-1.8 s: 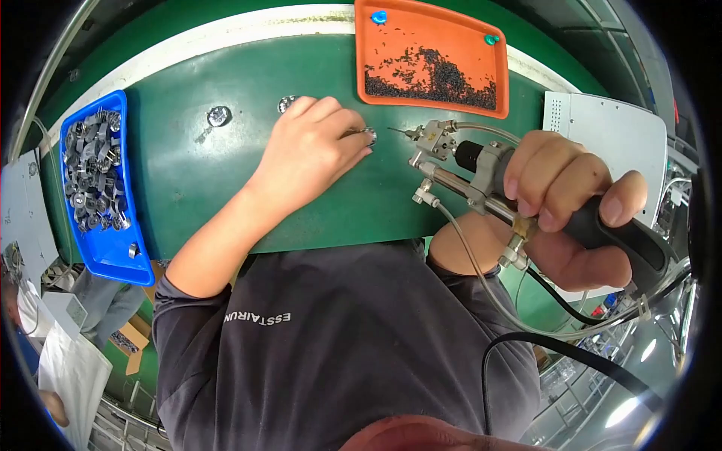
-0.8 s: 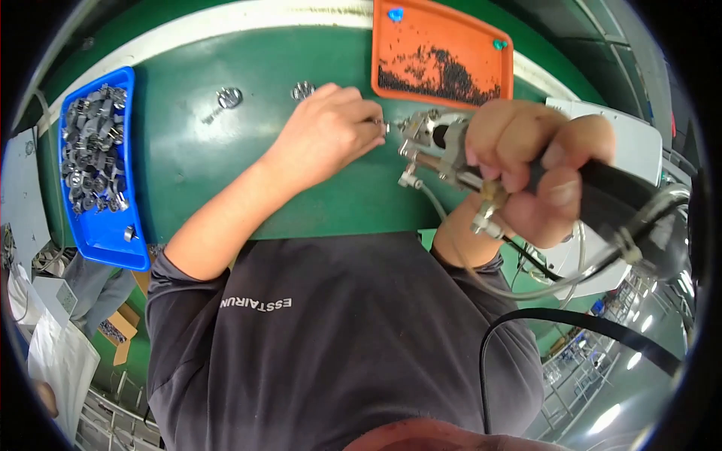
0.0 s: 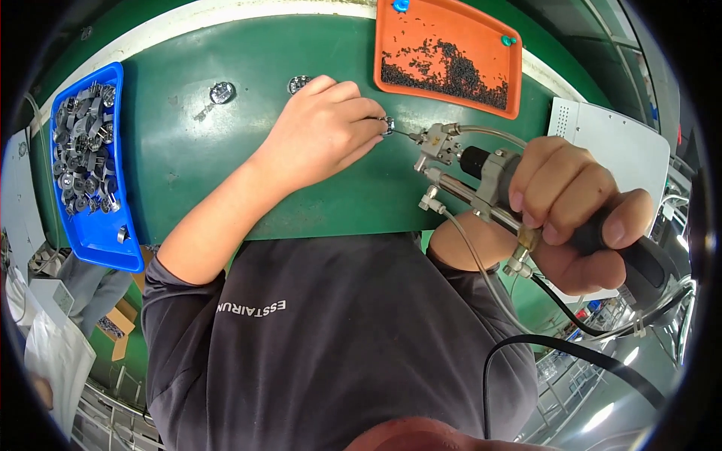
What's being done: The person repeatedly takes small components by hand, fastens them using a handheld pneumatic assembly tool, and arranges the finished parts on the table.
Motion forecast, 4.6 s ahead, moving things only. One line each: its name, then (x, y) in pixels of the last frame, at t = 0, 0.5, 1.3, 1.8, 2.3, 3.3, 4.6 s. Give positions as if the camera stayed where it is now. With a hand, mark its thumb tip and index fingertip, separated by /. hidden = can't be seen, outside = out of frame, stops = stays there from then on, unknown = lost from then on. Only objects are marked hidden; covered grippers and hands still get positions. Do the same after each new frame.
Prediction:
pneumatic screwdriver: (510, 184) (492, 180) (488, 180) (484, 171) (531, 225) (539, 186) (511, 173)
small round metal component: (386, 125) (386, 125) (387, 127) (388, 122) (308, 86) hidden hidden
small round metal component: hidden hidden hidden hidden (79, 31) hidden (386, 123)
left hand: (373, 137)/(376, 128) (373, 138)/(372, 129) (370, 137)/(377, 126) (371, 131)/(378, 120) (288, 106)/(282, 108) (125, 1)/outside (372, 138)/(372, 128)
right hand: (611, 304)/(614, 242) (595, 309)/(598, 241) (593, 314)/(596, 242) (597, 307)/(593, 228) (598, 326)/(617, 262) (594, 290)/(611, 226) (606, 308)/(612, 230)

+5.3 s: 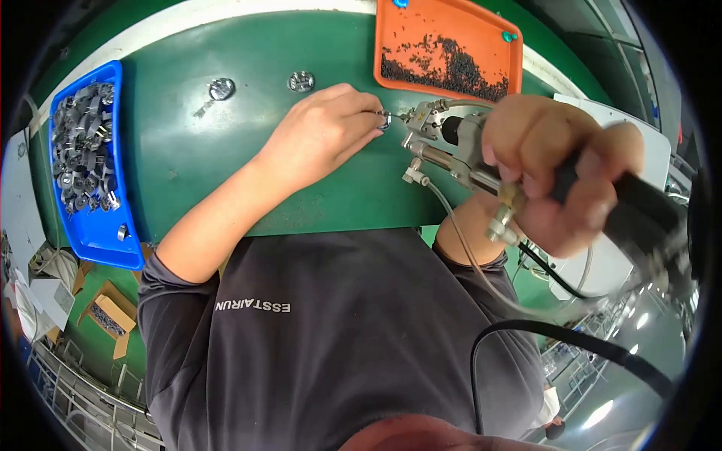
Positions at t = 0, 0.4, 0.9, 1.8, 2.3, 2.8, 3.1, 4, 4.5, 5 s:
pneumatic screwdriver: (492, 152) (531, 191) (510, 184) (583, 238) (560, 182) (520, 188) (496, 186) (482, 175) (484, 182) (475, 173)
small round metal component: (384, 120) (382, 125) (385, 126) (399, 121) (399, 121) (399, 121) (387, 126) (383, 123) (389, 127) (384, 120)
small round metal component: hidden hidden hidden hidden outside (185, 91) stops
right hand: (610, 246)/(593, 185) (638, 297)/(640, 239) (621, 306)/(619, 237) (615, 304)/(636, 254) (631, 301)/(658, 227) (602, 316)/(614, 241) (585, 322)/(594, 240) (584, 343)/(603, 252) (568, 356)/(591, 277) (580, 319)/(578, 234)

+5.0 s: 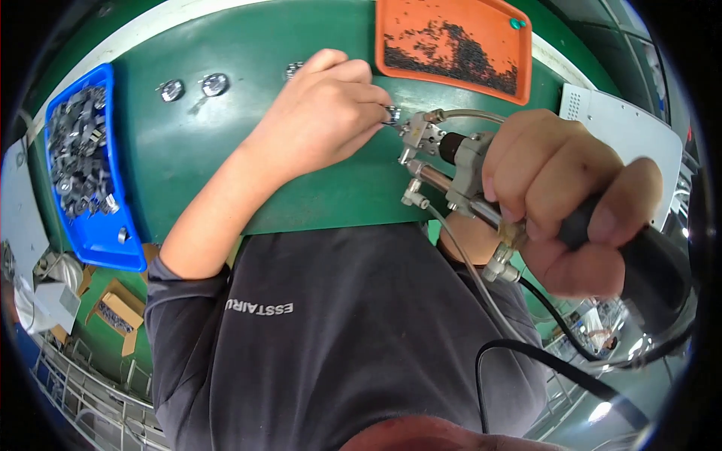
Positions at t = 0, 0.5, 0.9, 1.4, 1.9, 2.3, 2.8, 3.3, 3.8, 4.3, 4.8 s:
pneumatic screwdriver: (490, 175) (557, 237) (552, 183) (548, 189) (526, 170) (518, 170) (509, 176) (547, 190) (501, 179) (484, 172) (562, 216)
small round metal component: (391, 114) (242, 88) hidden hidden hidden hidden hidden hidden hidden hidden hidden
small round metal component: (296, 72) (296, 72) (296, 72) (309, 75) (386, 114) (388, 118) (387, 119) (383, 117) (384, 118) (383, 114) hidden
left hand: (373, 127)/(375, 119) (241, 113)/(234, 115) (95, 195)/(87, 196) (304, 98)/(307, 83) (373, 131)/(378, 118) (376, 130)/(378, 117) (377, 129)/(377, 117) (372, 129)/(378, 117) (372, 129)/(378, 116) (374, 126)/(378, 116) (181, 103)/(172, 96)
right hand: (592, 334)/(597, 246) (606, 346)/(634, 288) (620, 320)/(649, 246) (619, 326)/(652, 259) (617, 316)/(631, 232) (616, 319)/(628, 238) (613, 283)/(607, 206) (645, 318)/(660, 254) (616, 322)/(627, 244) (598, 326)/(602, 246) (609, 325)/(641, 264)

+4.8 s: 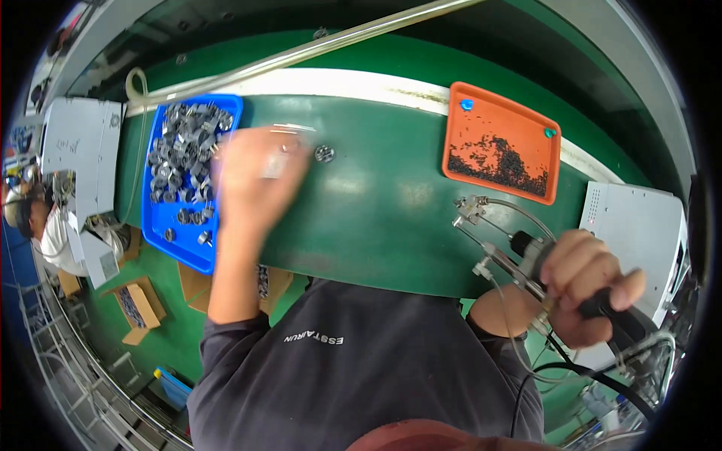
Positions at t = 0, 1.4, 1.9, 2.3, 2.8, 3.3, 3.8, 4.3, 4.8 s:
pneumatic screwdriver: (548, 267) (524, 235) (516, 230) (538, 247) (531, 245) (512, 241) (500, 237) (548, 263) (554, 255)
small round metal component: (320, 34) (443, 203) (444, 202) (444, 203) (446, 202) (446, 201) (446, 201) hidden hidden
left hand: (293, 154)/(289, 147) (435, 213)/(439, 202) stops
right hand: (591, 346)/(615, 295) (599, 325)/(596, 260) (594, 316)/(585, 251) (614, 323)/(612, 270) (616, 322)/(609, 264) (595, 325)/(584, 264) (576, 299)/(568, 257) (589, 338)/(607, 288) (589, 317)/(606, 279)

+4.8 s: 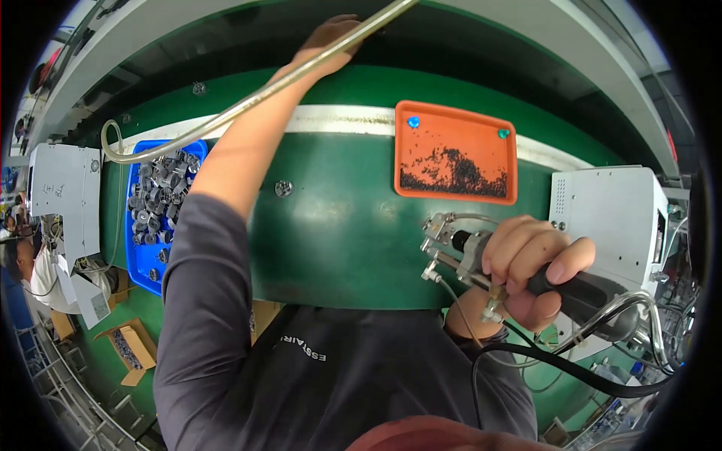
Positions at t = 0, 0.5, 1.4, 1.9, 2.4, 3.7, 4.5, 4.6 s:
pneumatic screwdriver: (494, 257) (498, 242) (463, 237) (462, 238) (452, 233) (449, 249) (500, 278) (485, 263)
small round metal component: hidden (401, 81) (401, 219) (403, 219) (401, 218) (404, 219) (362, 201) hidden
left hand: (359, 44)/(364, 31) (397, 91)/(392, 82) (392, 230)/(394, 222) (393, 231)/(395, 223) (395, 228)/(395, 221) (393, 229)/(397, 219) (346, 213)/(348, 207) (229, 179)/(225, 174)
right hand: (540, 311)/(556, 271) (566, 312)/(577, 256) (548, 317)/(531, 250) (544, 315)/(529, 251) (540, 289)/(518, 240) (530, 315)/(518, 262) (558, 336)/(569, 290) (543, 330)/(560, 280)

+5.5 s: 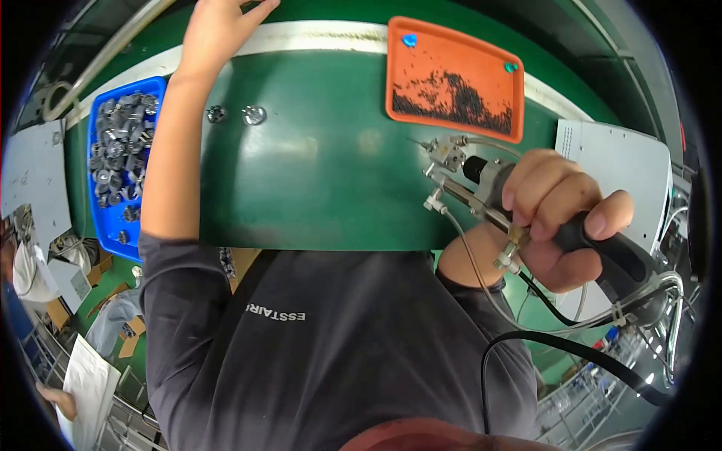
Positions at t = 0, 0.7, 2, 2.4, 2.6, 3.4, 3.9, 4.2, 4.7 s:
pneumatic screwdriver: (510, 192) (485, 173) (516, 192) (482, 188) (476, 184) (442, 183) (530, 226) (524, 199) (522, 199)
small round metal component: hidden (392, 145) (395, 148) (396, 150) (398, 149) (401, 152) (314, 126) hidden hidden
left hand: (274, 4)/outside (386, 158)/(385, 146) (383, 159)/(387, 149) (383, 160)/(387, 150) (383, 160)/(387, 149) (394, 164)/(389, 159) (314, 145)/(314, 131) (128, 172)/(120, 165) (180, 54)/(175, 31)
right hand: (577, 287)/(603, 221) (581, 283)/(577, 206) (619, 275)/(621, 215) (589, 285)/(580, 216) (578, 287)/(567, 215) (506, 238)/(525, 189) (599, 310)/(610, 259) (602, 301)/(618, 233) (599, 286)/(608, 231)

